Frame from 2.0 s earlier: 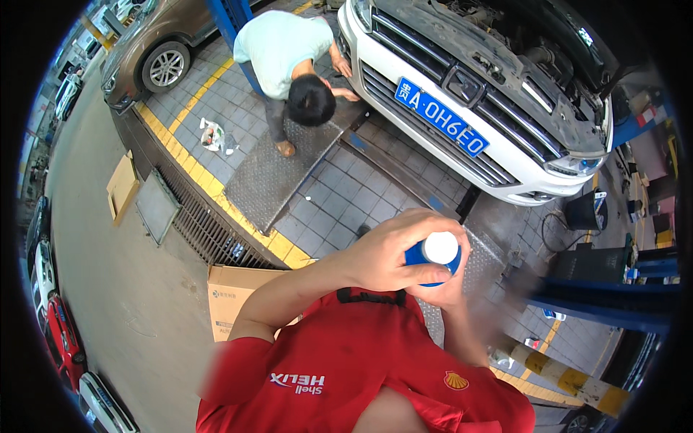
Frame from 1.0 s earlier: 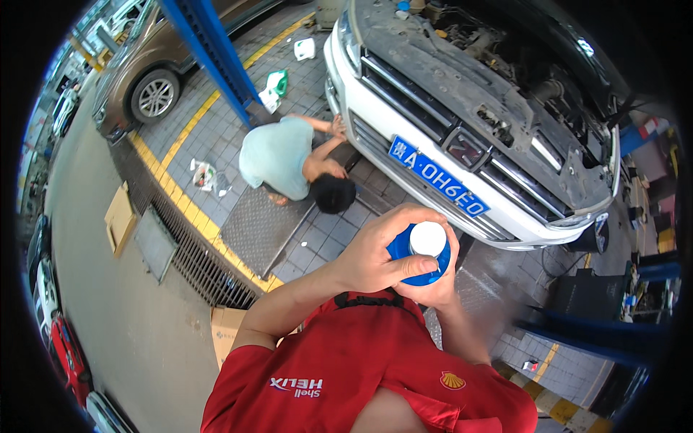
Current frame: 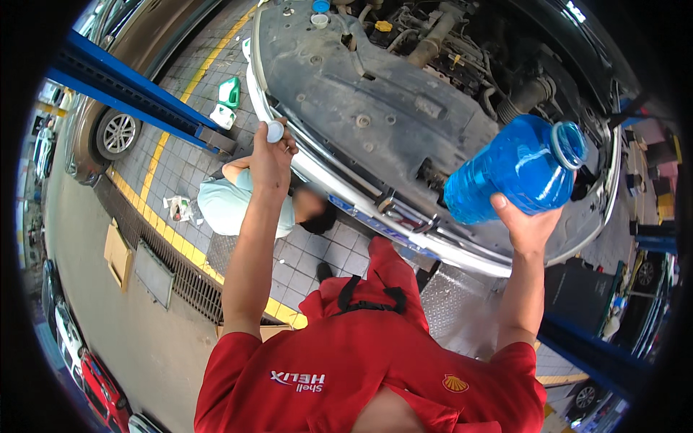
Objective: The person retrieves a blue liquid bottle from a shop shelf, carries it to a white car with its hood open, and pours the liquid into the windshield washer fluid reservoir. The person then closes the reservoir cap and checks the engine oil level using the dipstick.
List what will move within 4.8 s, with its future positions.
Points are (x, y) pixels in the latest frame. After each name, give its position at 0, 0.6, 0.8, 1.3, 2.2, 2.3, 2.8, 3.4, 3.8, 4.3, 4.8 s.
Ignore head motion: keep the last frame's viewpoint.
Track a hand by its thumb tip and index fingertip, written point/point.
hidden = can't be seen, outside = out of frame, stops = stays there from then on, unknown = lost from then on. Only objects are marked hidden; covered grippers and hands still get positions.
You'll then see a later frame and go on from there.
clear bottle of blue washer fluid: (513, 171) (466, 28) (443, 12) (401, 2) (376, 18) (375, 19) (375, 22) (378, 23) (381, 22) (384, 22) (387, 20)
white bottle cap: (274, 132) (293, 131) (316, 107) (331, 85) stops
left hand: (261, 123)/(286, 120) (282, 125)/(300, 118) (307, 101)/(322, 102) (334, 82)/(332, 78) stops
right hand: (492, 200)/(553, 148) (453, 32)/outside (430, 17)/outside (391, 6)/outside (371, 26)/outside (371, 27)/outside (370, 30)/outside (374, 29)/outside (376, 28)/outside stops

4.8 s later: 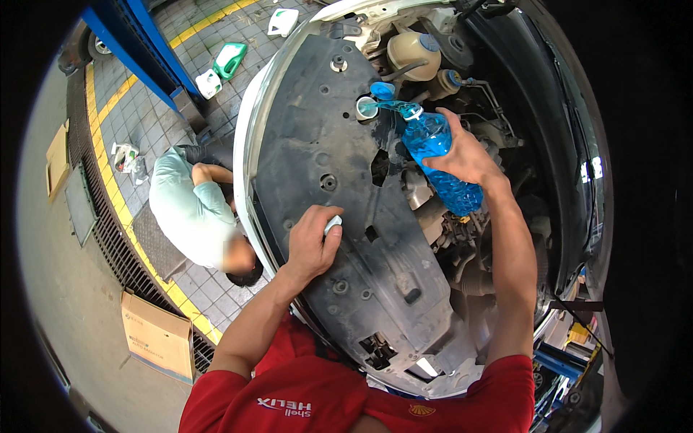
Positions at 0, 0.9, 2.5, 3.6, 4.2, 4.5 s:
clear bottle of blue washer fluid: (440, 159) (450, 160) (457, 161) stops
right hand: (430, 163)/(442, 110) (440, 166)/(451, 111) (445, 167)/(457, 111) (450, 167)/(459, 109) stops

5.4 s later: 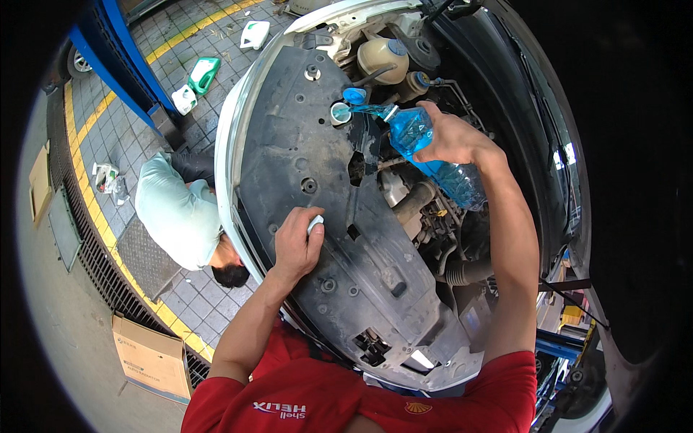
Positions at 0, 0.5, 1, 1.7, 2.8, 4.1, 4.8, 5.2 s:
right hand: (423, 159)/(426, 105) (422, 159)/(424, 105) (420, 157)/(422, 106) (413, 150)/(422, 94) (418, 148)/(440, 92) (412, 151)/(426, 98) (407, 152)/(420, 97) (407, 153)/(418, 99)

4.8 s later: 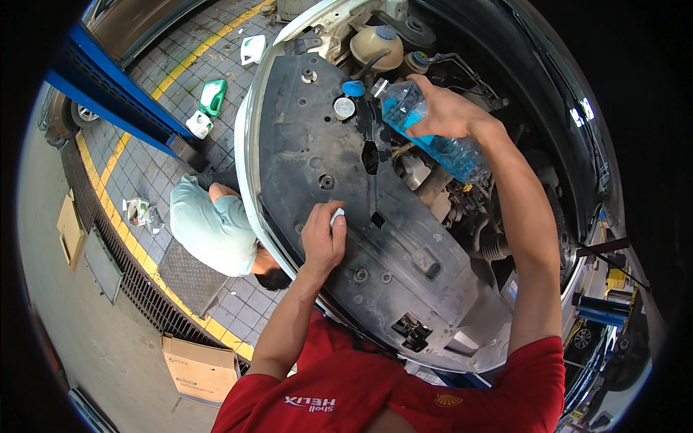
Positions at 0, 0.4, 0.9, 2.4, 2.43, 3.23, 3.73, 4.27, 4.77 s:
clear bottle of blue washer fluid: (429, 129) (428, 130) (420, 131) (418, 133) (418, 131) (464, 305) (445, 314) (445, 318) (448, 330)
white bottle cap: (337, 215) (337, 215) (338, 216) (336, 214) (336, 214) (481, 292) (481, 331) (484, 343) (486, 350)
left hand: (340, 214)/(340, 204) (339, 214)/(339, 204) (342, 216)/(341, 205) (339, 214)/(340, 203) (339, 214)/(340, 203) (478, 311)/(494, 274) (476, 346)/(490, 322) (473, 357)/(497, 340) (477, 359)/(498, 349)
right hand: (415, 132)/(417, 76) (414, 134)/(415, 78) (406, 134)/(407, 86) (402, 137)/(411, 82) (402, 137)/(413, 80) (441, 327)/(497, 274) (422, 332)/(478, 288) (420, 334)/(478, 292) (419, 336)/(473, 307)

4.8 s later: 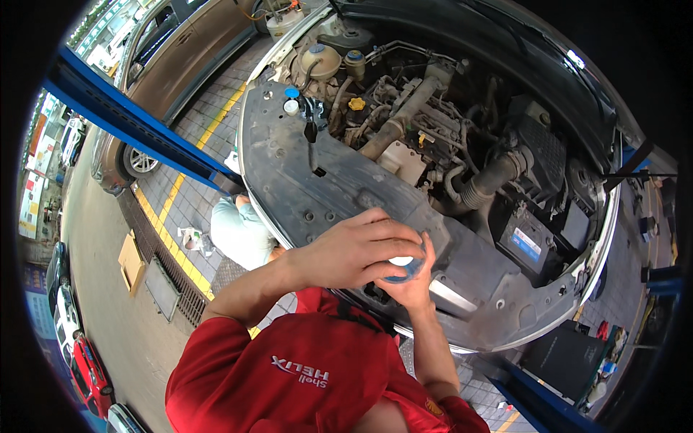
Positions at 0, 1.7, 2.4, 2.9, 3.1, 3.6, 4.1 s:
clear bottle of blue washer fluid: (400, 266) (401, 259) (401, 258) (390, 208) (374, 158) (349, 114) (341, 108)
white bottle cap: (401, 257) (401, 248) (400, 249) (308, 168) (296, 160) (301, 161) (304, 161)
left hand: (397, 273)/(419, 256) (397, 264)/(418, 246) (393, 265)/(415, 240) (319, 169)/(313, 155) (305, 158)/(294, 150) (311, 162)/(299, 152) (314, 162)/(301, 153)
right hand: (369, 274)/(421, 235) (368, 270)/(424, 229) (371, 269)/(427, 230) (367, 234)/(420, 178) (357, 178)/(400, 116) (333, 119)/(348, 73) (326, 114)/(336, 75)

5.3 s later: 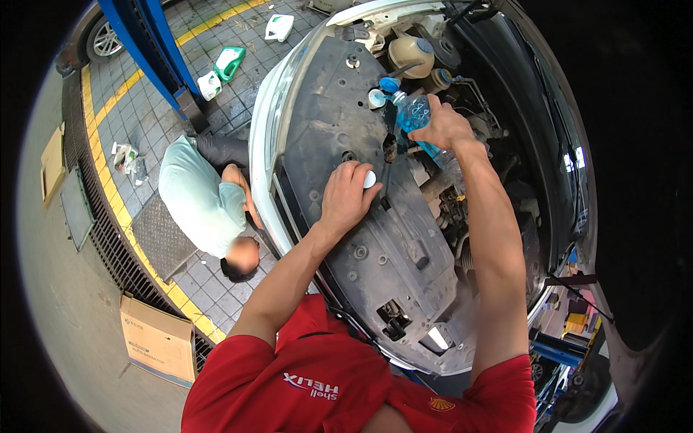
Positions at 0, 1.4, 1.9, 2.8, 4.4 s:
clear bottle of blue washer fluid: (426, 128) (468, 293) (463, 296) stops
white bottle cap: (368, 179) (361, 173) (358, 170) stops
left hand: (378, 186)/(369, 167) (370, 179)/(364, 159) stops
right hand: (416, 137)/(433, 98) (466, 294)/(497, 293) (455, 298)/(489, 298) stops

